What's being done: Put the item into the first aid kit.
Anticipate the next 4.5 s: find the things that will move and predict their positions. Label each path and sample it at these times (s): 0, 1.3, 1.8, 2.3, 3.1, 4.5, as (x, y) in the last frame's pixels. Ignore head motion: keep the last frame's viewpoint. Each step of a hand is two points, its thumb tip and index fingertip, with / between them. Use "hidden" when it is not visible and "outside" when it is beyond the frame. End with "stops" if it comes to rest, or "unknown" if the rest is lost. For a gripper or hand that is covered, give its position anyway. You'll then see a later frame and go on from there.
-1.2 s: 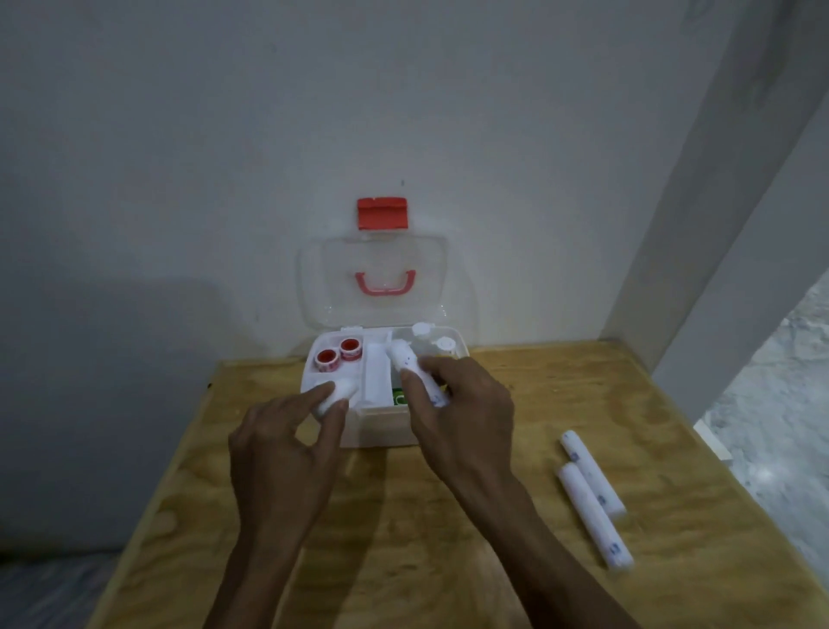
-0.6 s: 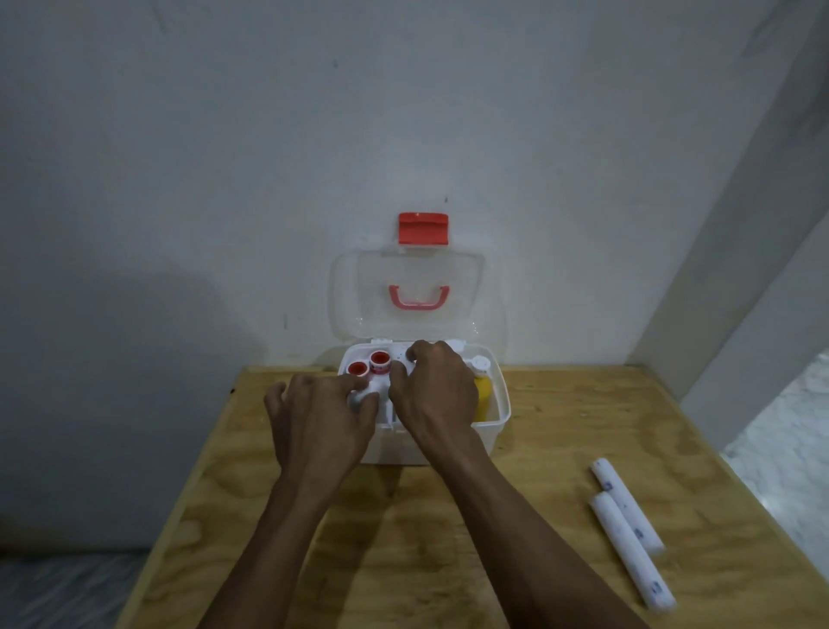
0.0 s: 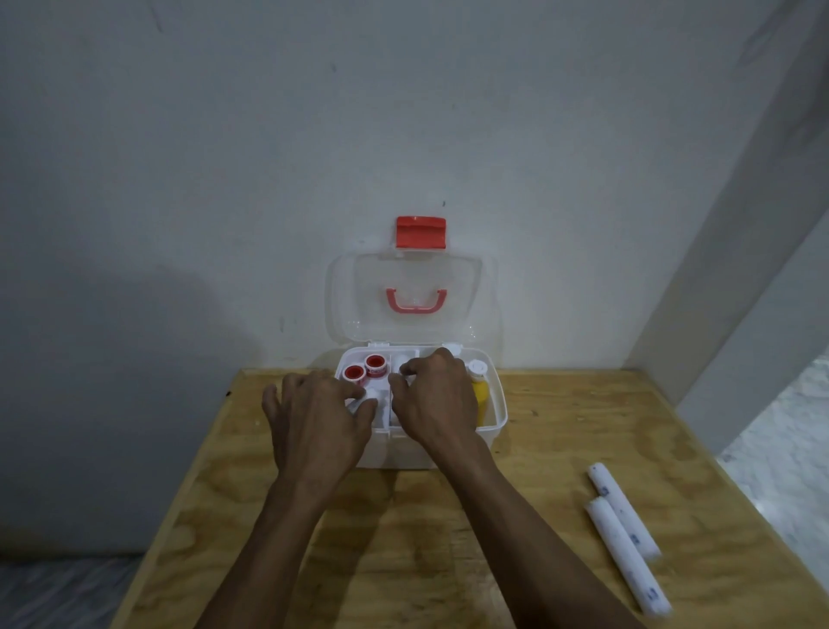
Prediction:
long white wrapped bandage roll: (628, 556) (638, 561) (600, 546) (578, 525) (488, 424) (469, 413)
long white wrapped bandage roll: (624, 510) (632, 514) (650, 521) (657, 512) (565, 425) (492, 413)
left hand: (371, 395)/(353, 389) (650, 526)/(607, 479) (623, 525)/(606, 491) (608, 484)/(603, 470) (487, 399)/(483, 383) (467, 403)/(467, 386)
right hand: (394, 369)/(405, 361) (613, 467)/(619, 456) (618, 478)/(618, 457) (627, 468)/(622, 452) (559, 400)/(566, 380) (491, 403)/(490, 396)

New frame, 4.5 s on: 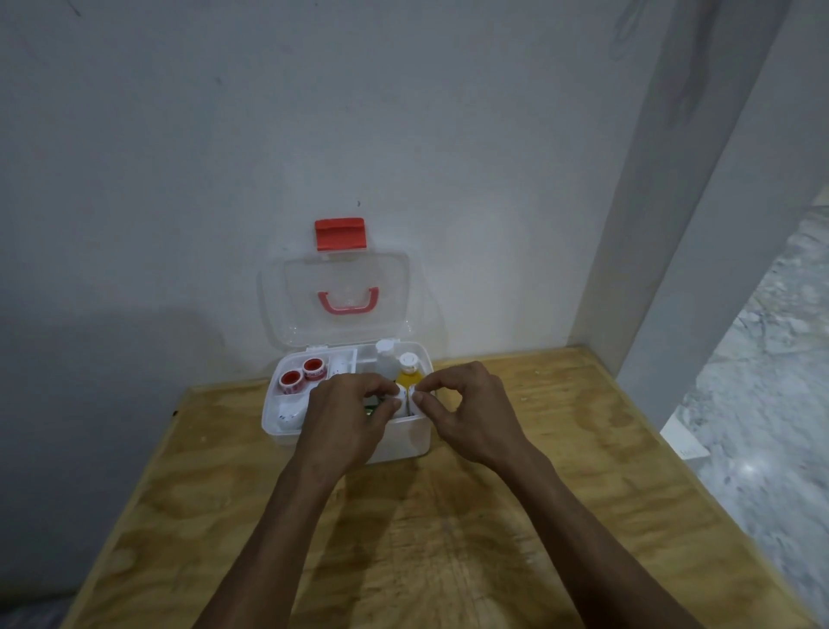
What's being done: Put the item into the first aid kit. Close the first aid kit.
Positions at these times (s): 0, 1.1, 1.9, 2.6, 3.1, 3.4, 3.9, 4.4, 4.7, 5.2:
clear first aid kit lid with red handle and latch: (347, 298) (347, 298) (344, 312) (350, 372) (349, 374) (350, 374) (349, 379) (351, 380) (346, 371) (342, 355)
left hand: (394, 394)/(395, 379) (283, 288)/(247, 270) (270, 294)/(252, 285) (299, 401)/(286, 371) (304, 389)/(292, 375) (325, 380)/(305, 361) (337, 422)/(304, 370) (335, 424)/(299, 374) (327, 416)/(282, 364) (322, 389)/(282, 343)
right hand: (417, 392)/(418, 386) (404, 271)/(427, 245) (403, 288)/(420, 268) (410, 402)/(417, 361) (388, 381)/(404, 367) (371, 383)/(388, 354) (360, 419)/(387, 361) (366, 423)/(399, 360) (364, 409)/(402, 349) (358, 385)/(394, 333)

